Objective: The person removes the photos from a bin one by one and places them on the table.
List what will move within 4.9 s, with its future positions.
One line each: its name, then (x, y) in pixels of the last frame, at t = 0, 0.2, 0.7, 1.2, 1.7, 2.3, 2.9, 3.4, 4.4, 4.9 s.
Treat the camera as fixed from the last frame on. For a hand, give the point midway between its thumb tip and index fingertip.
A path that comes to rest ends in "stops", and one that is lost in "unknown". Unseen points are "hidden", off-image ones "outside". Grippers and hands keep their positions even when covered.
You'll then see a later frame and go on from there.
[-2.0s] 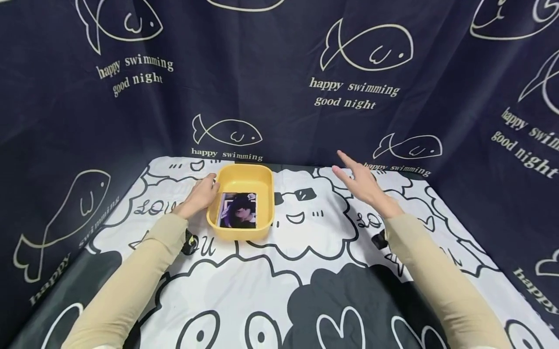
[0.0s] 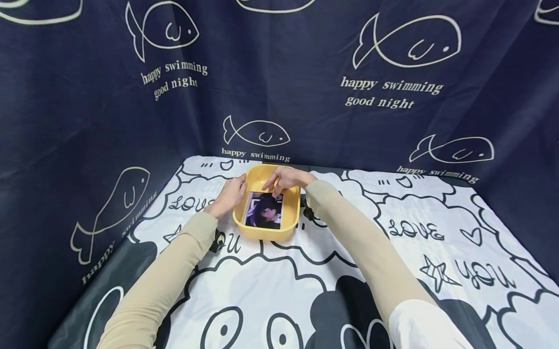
purple-toned portrait photo: (265, 210) (265, 210) (265, 211) (265, 211) (265, 206) (267, 198) (294, 178) (327, 189) (328, 206) (328, 210)
right hand: (274, 193) (275, 194) (276, 198) (277, 200) (276, 194) (278, 179) (307, 160) (339, 172) (338, 191) (338, 191)

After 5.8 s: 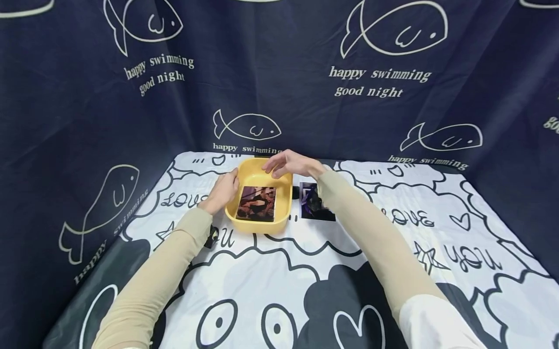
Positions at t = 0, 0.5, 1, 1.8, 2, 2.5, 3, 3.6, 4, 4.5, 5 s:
red-brown photo: (257, 204) (257, 204) (257, 204) (256, 203) (256, 204) (256, 202) (256, 200) (254, 198) (257, 194) (276, 173) (326, 177)
right hand: (273, 173) (268, 183) (270, 188) (271, 193) (271, 194) (271, 192) (270, 192) (267, 185) (269, 175) (290, 156) (337, 160)

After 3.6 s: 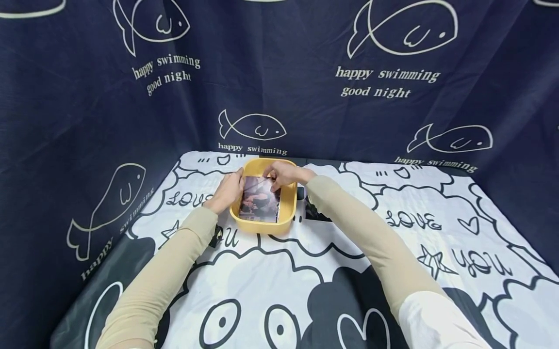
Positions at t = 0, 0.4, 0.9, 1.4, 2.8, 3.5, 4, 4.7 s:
red-brown photo: (259, 198) (262, 194) (280, 172) (330, 177) (365, 207) stops
right hand: (272, 185) (274, 175) (295, 156) (343, 160) (375, 191) (339, 167) (298, 162) (272, 179)

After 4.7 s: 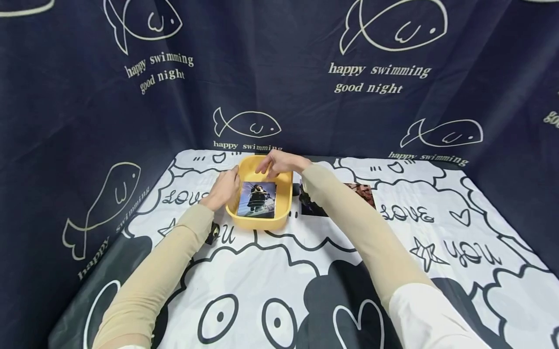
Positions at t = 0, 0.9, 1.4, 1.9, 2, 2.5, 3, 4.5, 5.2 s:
blue photo of a figure in black: (258, 200) (258, 200) (257, 200) (257, 200) (257, 200) (257, 198) (258, 197) (335, 172) (396, 194)
right hand: (268, 176) (269, 186) (265, 187) (264, 189) (264, 190) (264, 186) (262, 183) (341, 152) (399, 173)

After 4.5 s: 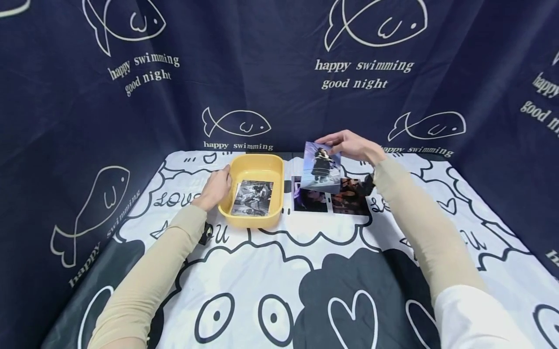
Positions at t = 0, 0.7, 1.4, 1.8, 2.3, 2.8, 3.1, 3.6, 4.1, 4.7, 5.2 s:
blue photo of a figure in black: (321, 168) (381, 187) (391, 196) (388, 197) (381, 197) stops
right hand: (330, 148) (386, 167) (388, 179) (385, 181) (365, 166) (328, 154) (304, 154) (269, 165) (261, 175) (263, 182) (263, 187)

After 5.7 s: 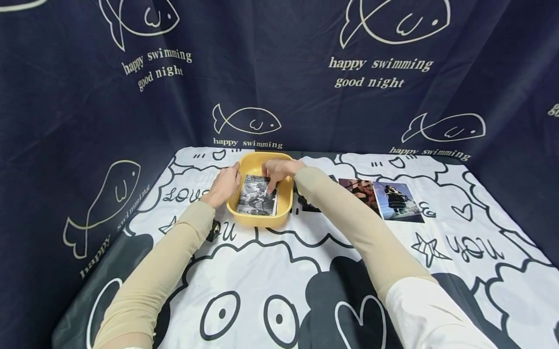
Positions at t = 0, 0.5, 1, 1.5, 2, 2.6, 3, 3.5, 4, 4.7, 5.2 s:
dark black-and-white photo: (257, 195) (258, 195) (258, 194) (259, 193) (264, 176) (307, 165) (353, 177) (402, 190) (441, 201) (440, 202) (437, 204)
right hand: (271, 185) (265, 182) (266, 180) (268, 177) (277, 158) (320, 146) (364, 158) (413, 170) (448, 180) (444, 180) (440, 180)

